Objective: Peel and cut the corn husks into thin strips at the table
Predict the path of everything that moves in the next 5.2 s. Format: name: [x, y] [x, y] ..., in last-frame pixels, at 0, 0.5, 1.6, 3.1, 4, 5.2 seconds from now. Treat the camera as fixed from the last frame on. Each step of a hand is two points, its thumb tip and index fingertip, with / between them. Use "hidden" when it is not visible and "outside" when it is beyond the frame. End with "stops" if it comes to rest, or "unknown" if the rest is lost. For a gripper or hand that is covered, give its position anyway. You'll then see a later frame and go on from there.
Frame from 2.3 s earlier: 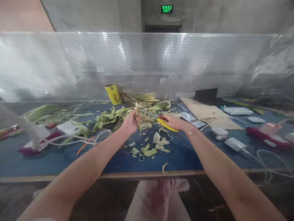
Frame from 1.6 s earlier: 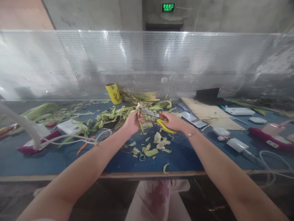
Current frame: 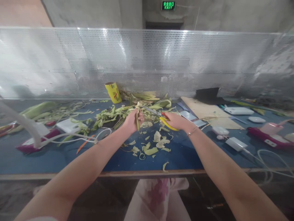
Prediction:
scissors with yellow and red handles: [161, 117] [161, 116] [161, 118] [164, 124] [164, 124] [157, 115]
pale green corn husk: [138, 117] [140, 117] [140, 118] [150, 120] [151, 125] [135, 119]
left hand: [138, 109]/[140, 111] [143, 109]/[140, 114] [144, 111]/[142, 117] [153, 119]/[150, 115] [151, 113]/[150, 116] [132, 109]/[131, 109]
right hand: [161, 120]/[165, 121] [160, 122]/[162, 120] [161, 121]/[163, 123] [153, 117]/[153, 114] [156, 115]/[154, 115] [155, 121]/[160, 119]

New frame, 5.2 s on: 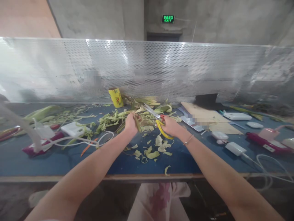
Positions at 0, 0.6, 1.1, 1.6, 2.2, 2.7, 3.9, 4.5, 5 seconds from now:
scissors with yellow and red handles: [158, 119] [159, 123] [158, 123] [158, 123] [157, 120] [164, 115] [168, 132] [168, 132] [167, 126]
pale green corn husk: [137, 123] [140, 119] [148, 122] [149, 121] [150, 125] [140, 126] [150, 129] [153, 131] [151, 129]
left hand: [135, 114]/[134, 113] [137, 111]/[136, 111] [144, 114]/[145, 114] [146, 114]/[147, 115] [146, 113]/[147, 115] [143, 112]/[145, 115] [157, 128]/[155, 121] [158, 128]/[157, 127] [155, 124]/[152, 122]
right hand: [157, 125]/[162, 123] [155, 129]/[159, 128] [154, 127]/[158, 126] [154, 126]/[159, 128] [154, 124]/[159, 127] [163, 120]/[167, 117] [157, 125]/[156, 122] [157, 124]/[157, 121] [165, 126]/[164, 121]

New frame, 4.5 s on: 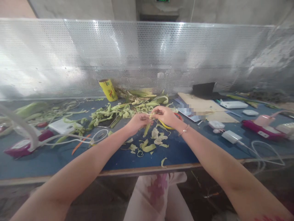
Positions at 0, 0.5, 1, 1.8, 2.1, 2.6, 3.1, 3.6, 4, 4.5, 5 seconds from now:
scissors with yellow and red handles: [164, 124] [164, 119] [163, 113] [152, 112] [152, 112] [150, 113] [151, 113] [157, 113] [155, 115] stops
pale green corn husk: [148, 125] [146, 122] [140, 111] [131, 101] [133, 100] [136, 96] [137, 95] [140, 98] [139, 105] stops
left hand: [154, 121]/[152, 120] [150, 116]/[147, 115] [140, 109]/[136, 106] [128, 103]/[126, 102] [130, 102]/[129, 102] [133, 102]/[131, 101] [130, 100]/[133, 101] [134, 102]/[134, 104] [140, 106]/[138, 108] stops
right hand: [152, 116]/[152, 114] [161, 118]/[160, 113] [163, 115]/[168, 113] [154, 119]/[155, 113] [152, 119]/[153, 111] [149, 118]/[150, 114] [149, 118]/[151, 114] [156, 117]/[156, 114] [154, 120]/[156, 117] [155, 119]/[159, 116] [154, 118]/[159, 117]

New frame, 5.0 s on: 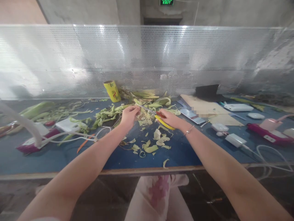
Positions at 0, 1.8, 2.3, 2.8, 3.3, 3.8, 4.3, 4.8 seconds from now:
pale green corn husk: [140, 107] [138, 110] [136, 104] [139, 106] [139, 108] [139, 108] [136, 110] [135, 111]
left hand: [141, 107]/[139, 110] [138, 107]/[134, 109] [131, 103]/[130, 104] [133, 104]/[131, 106] [133, 105]/[133, 106] [133, 105]/[131, 107] [135, 107]/[134, 108] [135, 107]/[134, 109]

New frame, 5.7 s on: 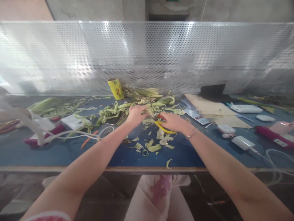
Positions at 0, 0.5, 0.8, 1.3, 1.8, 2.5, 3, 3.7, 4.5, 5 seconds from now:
scissors with yellow and red handles: [158, 120] [159, 119] [162, 119] [164, 120] [164, 124] stops
pale green corn husk: [147, 110] [146, 109] [140, 103] [139, 106] [155, 114] [157, 113] [156, 116] stops
left hand: [149, 115]/[150, 108] [147, 114]/[146, 108] [143, 105]/[140, 106] [143, 105]/[141, 107] [155, 119]/[156, 112] [155, 113]/[154, 113] [155, 114]/[153, 116] [156, 115]/[153, 115] [155, 113]/[153, 115] [159, 118]/[157, 116]
right hand: [158, 123]/[161, 120] [161, 122]/[163, 120] [161, 122]/[165, 119] [164, 116]/[168, 117] [155, 117]/[155, 111] [159, 113]/[159, 110] [158, 114]/[158, 110] [157, 114]/[157, 111] [157, 114]/[156, 113] [158, 112]/[159, 110]

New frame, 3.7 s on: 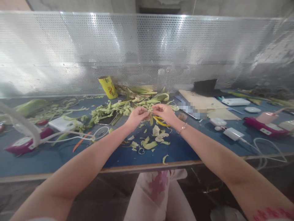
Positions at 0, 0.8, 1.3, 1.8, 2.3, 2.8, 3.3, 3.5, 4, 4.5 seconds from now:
pale green corn husk: [151, 115] [151, 117] [150, 116] [151, 113] [151, 111] [151, 111] [152, 110] [152, 110] [151, 112] [153, 110]

